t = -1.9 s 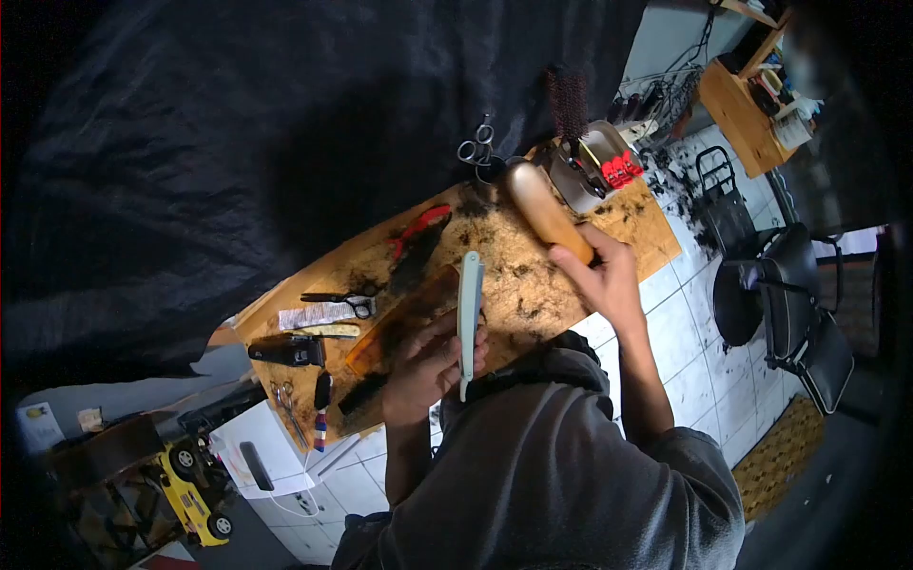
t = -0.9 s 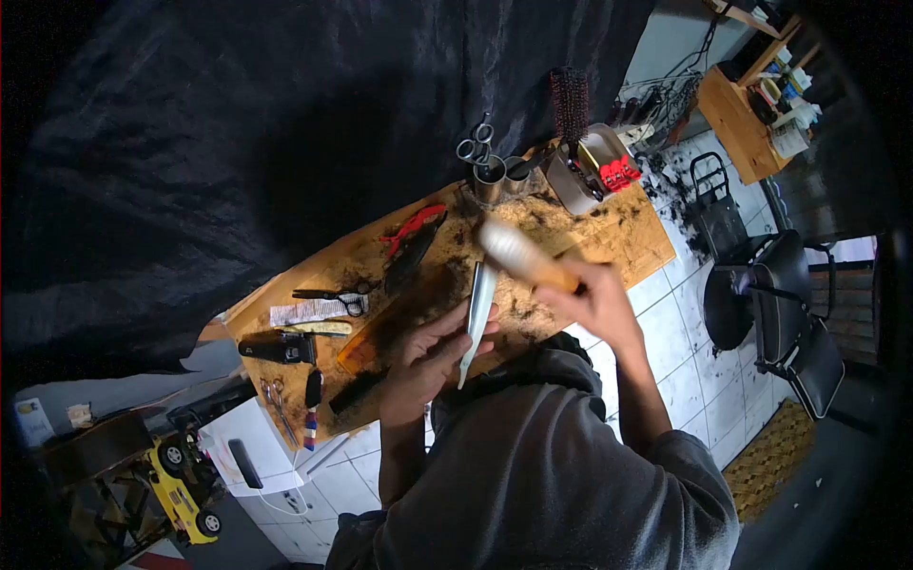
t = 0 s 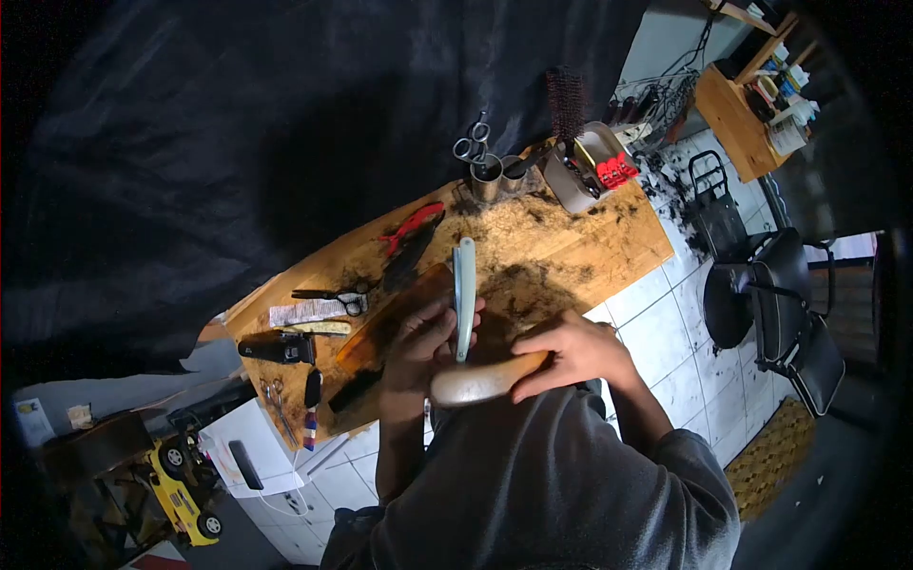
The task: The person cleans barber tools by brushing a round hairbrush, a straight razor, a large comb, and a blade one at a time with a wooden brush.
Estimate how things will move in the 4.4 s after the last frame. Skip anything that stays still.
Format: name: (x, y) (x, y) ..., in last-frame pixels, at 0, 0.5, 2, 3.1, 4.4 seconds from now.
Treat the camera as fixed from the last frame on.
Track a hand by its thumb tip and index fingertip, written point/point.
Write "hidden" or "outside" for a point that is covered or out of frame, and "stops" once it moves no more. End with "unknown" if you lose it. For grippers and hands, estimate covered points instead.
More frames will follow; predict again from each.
wooden cleaning brush: (492, 379) (497, 348) (519, 239) (500, 245) (441, 312)
pale green straight razor: (465, 296) (463, 302) (399, 302) (376, 281) (438, 277)
left hand: (453, 313)/(466, 295) (450, 317)/(467, 304) (419, 302)/(395, 285) (384, 295)/(375, 281) (392, 305)/(395, 285)
right hand: (521, 396)/(521, 358) (516, 371)/(523, 346) (516, 289)/(525, 277) (501, 287)/(515, 282) (468, 354)/(478, 327)

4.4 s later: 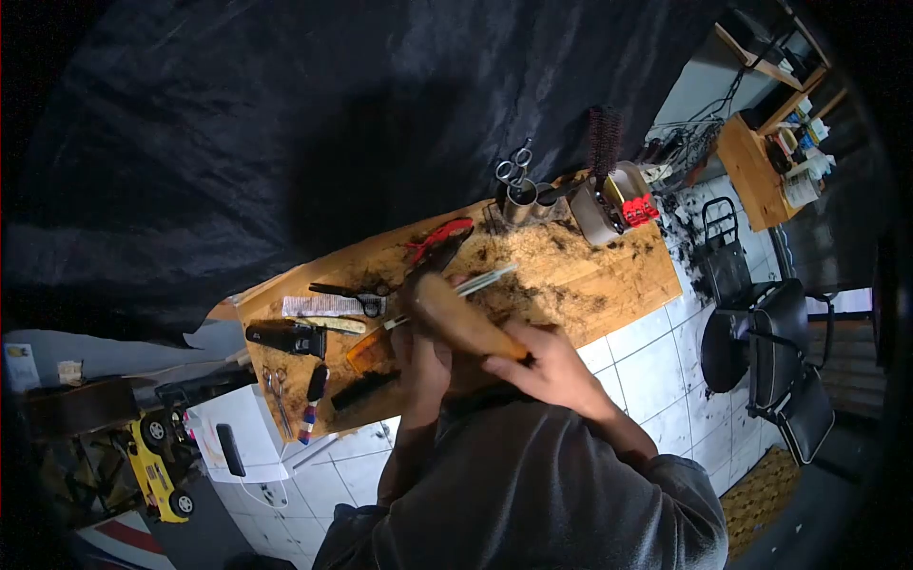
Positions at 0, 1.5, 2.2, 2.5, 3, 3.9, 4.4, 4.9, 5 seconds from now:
wooden cleaning brush: (468, 322) (526, 274) (477, 409) (503, 285) (455, 329) (508, 373) (516, 325) (501, 287) (513, 354)
pale green straight razor: (465, 289) (455, 319) (449, 331) (444, 375) (403, 383) (462, 285) (459, 292) (455, 295) (446, 280)
left hand: (418, 310)/(422, 291) (437, 304)/(454, 278) (429, 314)/(459, 297) (421, 349)/(462, 336) (380, 357)/(421, 338) (440, 278)/(464, 254) (454, 289)/(465, 266) (421, 268)/(450, 250) (419, 269)/(449, 249)
right hand: (489, 365)/(500, 341) (530, 322)/(538, 303) (505, 429)/(505, 391) (506, 324)/(528, 306) (462, 368)/(483, 341) (529, 397)/(532, 365) (538, 355)/(543, 328) (528, 326)/(529, 297) (546, 368)/(539, 336)

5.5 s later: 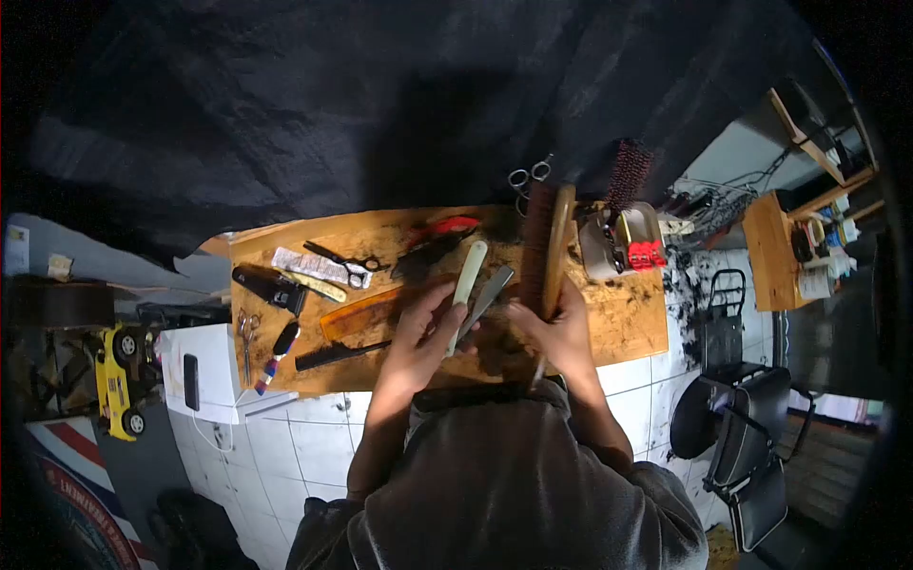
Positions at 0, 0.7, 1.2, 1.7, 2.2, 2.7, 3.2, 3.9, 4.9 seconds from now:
wooden cleaning brush: (551, 259) (559, 235) (495, 283) (459, 318) (463, 343) (509, 271) (515, 259) (435, 325) (476, 323)
pale green straight razor: (466, 289) (402, 310) (382, 315) (382, 315) (371, 307) (364, 305) (370, 298) (363, 317) (360, 303)
left hand: (460, 309)/(466, 287) (426, 317)/(426, 304) (399, 309)/(391, 293) (395, 309)/(386, 299) (388, 300)/(384, 291) (361, 299)/(366, 284) (357, 299)/(370, 280) (358, 299)/(377, 276) (363, 302)/(362, 282)
right hand: (514, 300)/(529, 277) (505, 271)/(516, 265) (493, 327)/(507, 305) (481, 348)/(491, 325) (479, 381)/(480, 355) (505, 314)/(512, 288) (500, 307)/(511, 284) (458, 367)/(463, 333) (497, 379)/(490, 341)

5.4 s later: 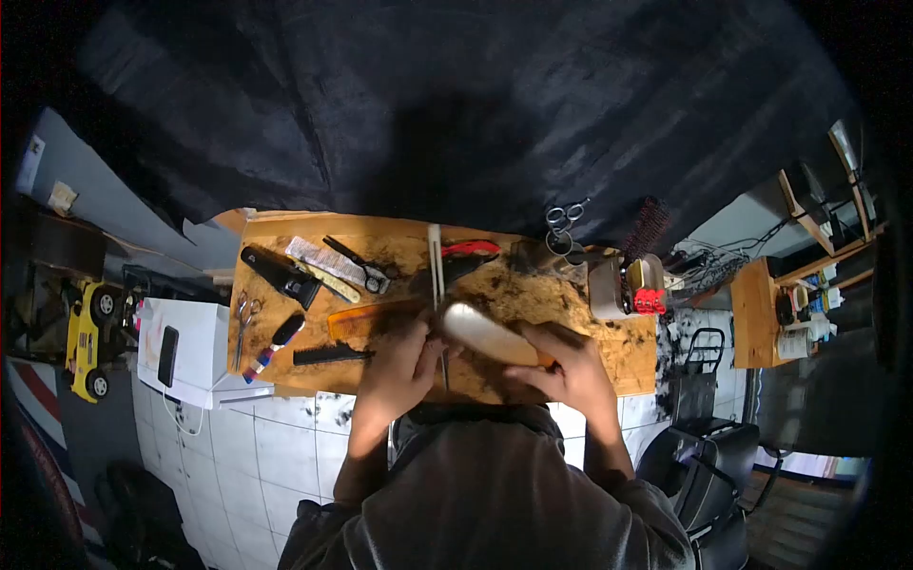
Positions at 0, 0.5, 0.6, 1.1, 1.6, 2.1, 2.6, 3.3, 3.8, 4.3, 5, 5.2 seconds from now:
wooden cleaning brush: (499, 339) (513, 321) (547, 285) (564, 272) (529, 286) (495, 318) (569, 292) (550, 268) (535, 285) (586, 269) (667, 400) (626, 422)
pale green straight razor: (438, 292) (464, 321) (472, 322) (476, 322) (479, 325) (471, 330) (473, 303) (478, 334) (475, 338) (486, 340) (523, 387) (507, 378)
left hand: (434, 337)/(449, 302) (458, 343)/(462, 333) (456, 348)/(469, 341) (459, 347)/(464, 344) (467, 346)/(474, 325) (462, 341)/(472, 322) (450, 323)/(458, 309) (467, 329)/(488, 335) (463, 337)/(480, 321) (469, 350)/(486, 331) (464, 393)/(477, 376) (465, 382)/(480, 354)
right hand: (516, 375)/(530, 329) (527, 352)/(546, 312) (543, 325)/(573, 289) (548, 317)/(579, 280) (527, 329)/(548, 295) (508, 359)/(524, 316) (548, 328)/(566, 292) (539, 315)/(564, 280) (534, 332)/(553, 292) (570, 306)/(579, 291) (585, 379)/(592, 376) (563, 407)/(571, 404)

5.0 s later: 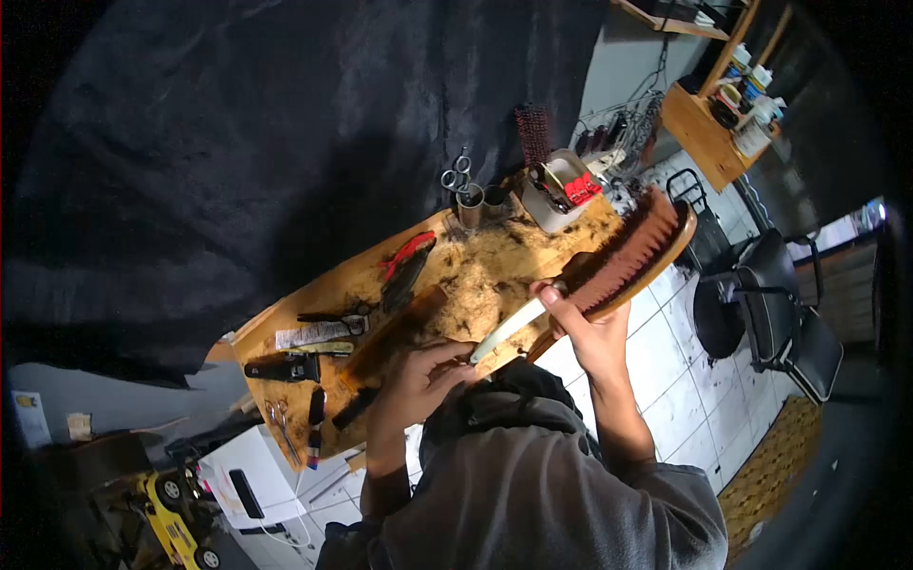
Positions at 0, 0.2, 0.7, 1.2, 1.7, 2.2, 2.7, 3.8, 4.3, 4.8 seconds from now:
wooden cleaning brush: (632, 264) (615, 305) (563, 337) (622, 220) (562, 154) (611, 121) (607, 121) (606, 124) stops
pale green straight razor: (502, 332) (488, 333) (488, 331) (520, 216) (522, 162) (556, 155) (561, 154) (571, 158) (551, 169) (557, 163)
left hand: (466, 367)/(469, 347) (460, 358)/(459, 328) (476, 333)/(477, 313) (503, 230)/(493, 214) (510, 175)/(504, 161) (545, 168)/(547, 154) (556, 170)/(561, 153) (557, 151)/(532, 111) (556, 163)/(524, 164) (553, 166)/(543, 162)
right hand: (544, 294)/(551, 287) (550, 327)/(556, 320) (525, 367)/(539, 348) (589, 249)/(599, 233) (570, 185)/(584, 153) (593, 144)/(605, 128) (590, 146)/(601, 131) (592, 150)/(601, 132) (592, 155)/(600, 135) (588, 157)/(596, 136)

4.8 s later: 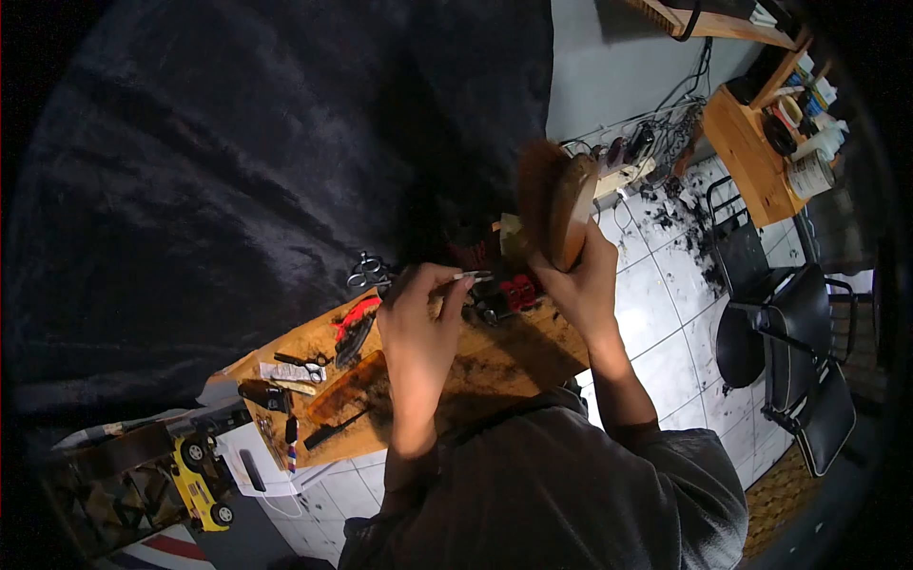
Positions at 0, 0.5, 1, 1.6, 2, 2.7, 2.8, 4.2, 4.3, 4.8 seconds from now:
wooden cleaning brush: (562, 209) (537, 220) (589, 217) (510, 278) (433, 367) (350, 362) (350, 362) (422, 363) (382, 389) (449, 364)
large orange comb: (347, 388) (347, 388) (347, 388) (347, 388) (347, 388) (336, 397) (337, 394) (363, 380) (356, 383) (359, 391)
left hand: (465, 282)/(452, 277) (469, 287)/(453, 269) (446, 328)/(423, 304) (433, 383)/(414, 359) (410, 425)/(397, 410) (308, 434)/(292, 425) (308, 431)/(292, 421) (303, 426)/(313, 409) (306, 426)/(314, 410) (309, 442)/(316, 426)
right hand: (530, 257)/(552, 219) (521, 265)/(540, 225) (551, 264)/(576, 232) (508, 306)/(518, 278) (435, 392)/(434, 367) (374, 384)/(379, 368) (371, 388)/(378, 371) (402, 390)/(427, 370) (380, 419)/(404, 389) (448, 399)/(475, 376)

